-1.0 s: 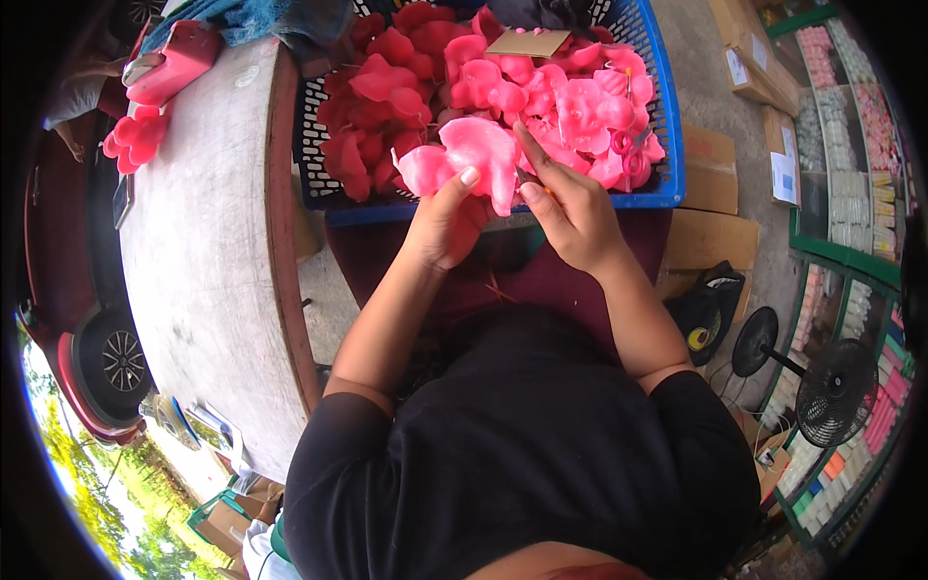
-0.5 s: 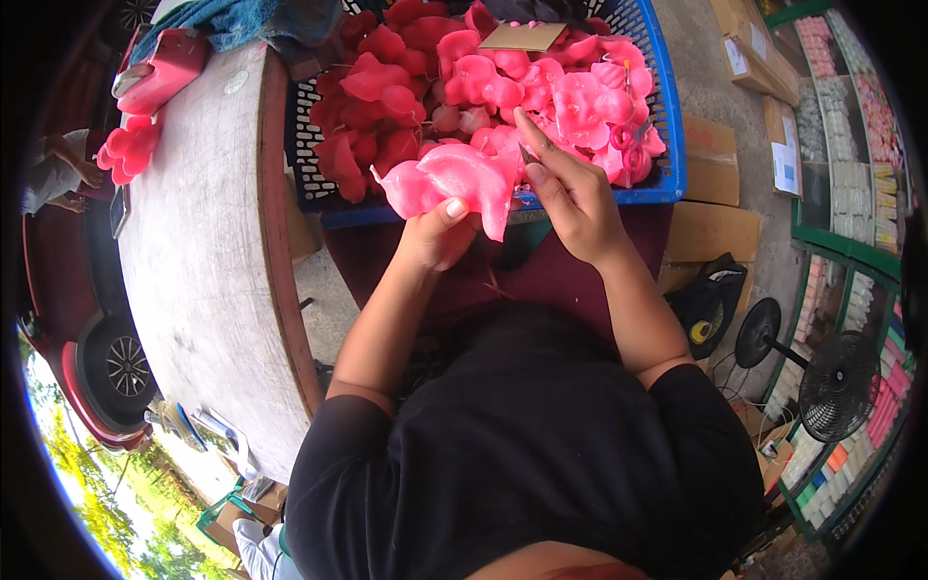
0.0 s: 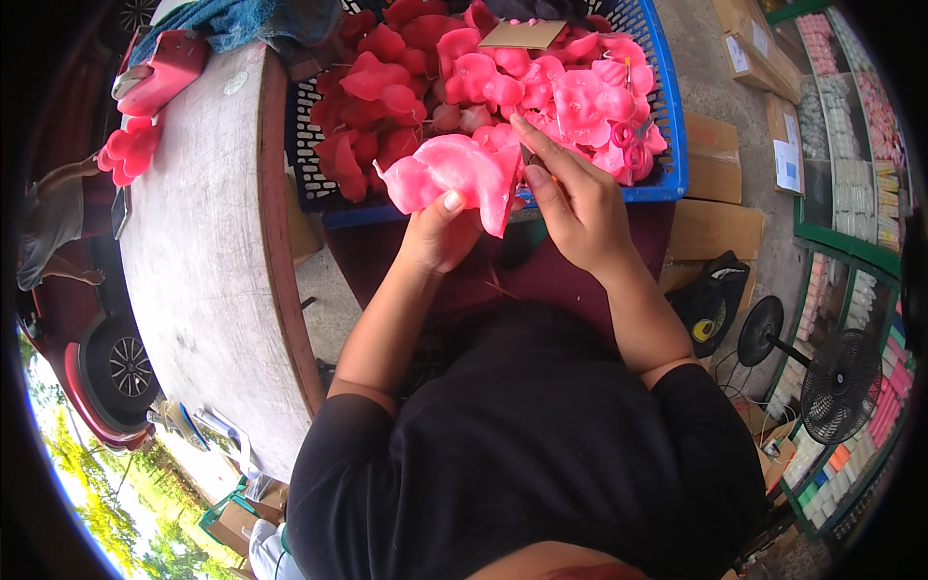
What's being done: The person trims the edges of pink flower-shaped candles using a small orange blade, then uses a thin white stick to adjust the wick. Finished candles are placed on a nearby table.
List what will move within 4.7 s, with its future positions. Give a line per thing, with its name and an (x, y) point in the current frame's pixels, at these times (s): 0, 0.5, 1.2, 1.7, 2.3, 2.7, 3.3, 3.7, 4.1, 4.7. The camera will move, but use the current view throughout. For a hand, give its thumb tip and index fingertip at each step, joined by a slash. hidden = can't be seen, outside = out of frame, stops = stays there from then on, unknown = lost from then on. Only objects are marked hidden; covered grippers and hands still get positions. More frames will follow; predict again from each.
pink flower-shaped candle: (451, 178) (482, 154) (474, 156) (473, 151) (464, 145) (462, 145) (459, 148) (459, 148) (462, 149) (468, 149)
small orange blade: (541, 173) (555, 177) (563, 203) (560, 181) (542, 162) (567, 204) (552, 181) (542, 179) (544, 175) (570, 219)
left hand: (454, 188)/(482, 150) (460, 157)/(491, 149) (478, 172)/(469, 124) (478, 163)/(460, 121) (467, 153)/(466, 125) (459, 149)/(462, 128) (460, 155)/(454, 127) (461, 159)/(455, 131) (462, 158)/(459, 133) (457, 156)/(481, 144)
right hand: (530, 172)/(524, 120) (544, 173)/(538, 134) (538, 202)/(543, 131) (543, 184)/(543, 122) (531, 160)/(523, 113) (551, 137)/(544, 113) (528, 185)/(522, 127) (528, 179)/(522, 123) (528, 174)/(524, 126) (552, 159)/(515, 135)

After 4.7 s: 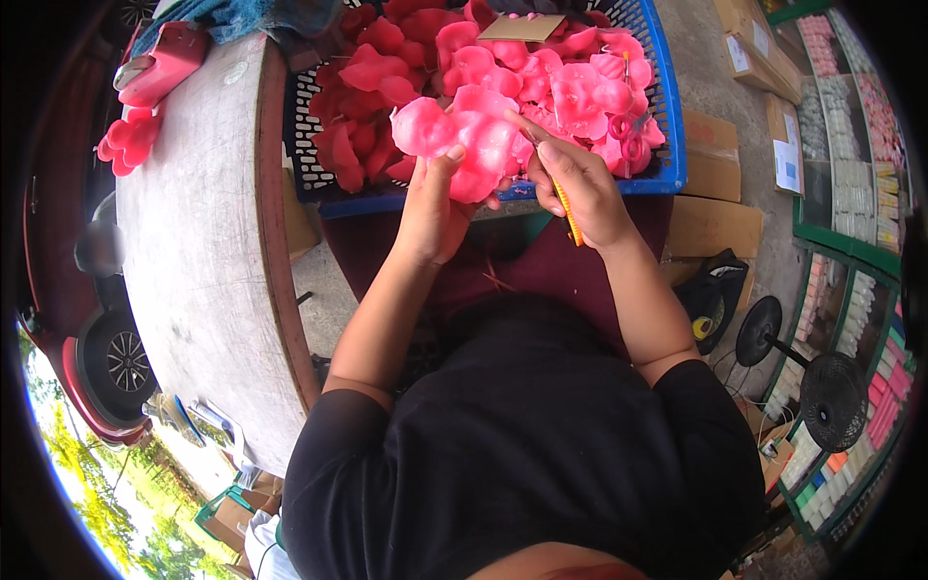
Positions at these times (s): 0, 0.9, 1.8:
small orange blade: (566, 207) (551, 164) (537, 179)
left hand: (452, 145)/(477, 133) (430, 140)/(477, 136) (455, 156)/(492, 162)
right hand: (547, 147)/(510, 124) (529, 158)/(527, 116) (511, 186)/(509, 123)

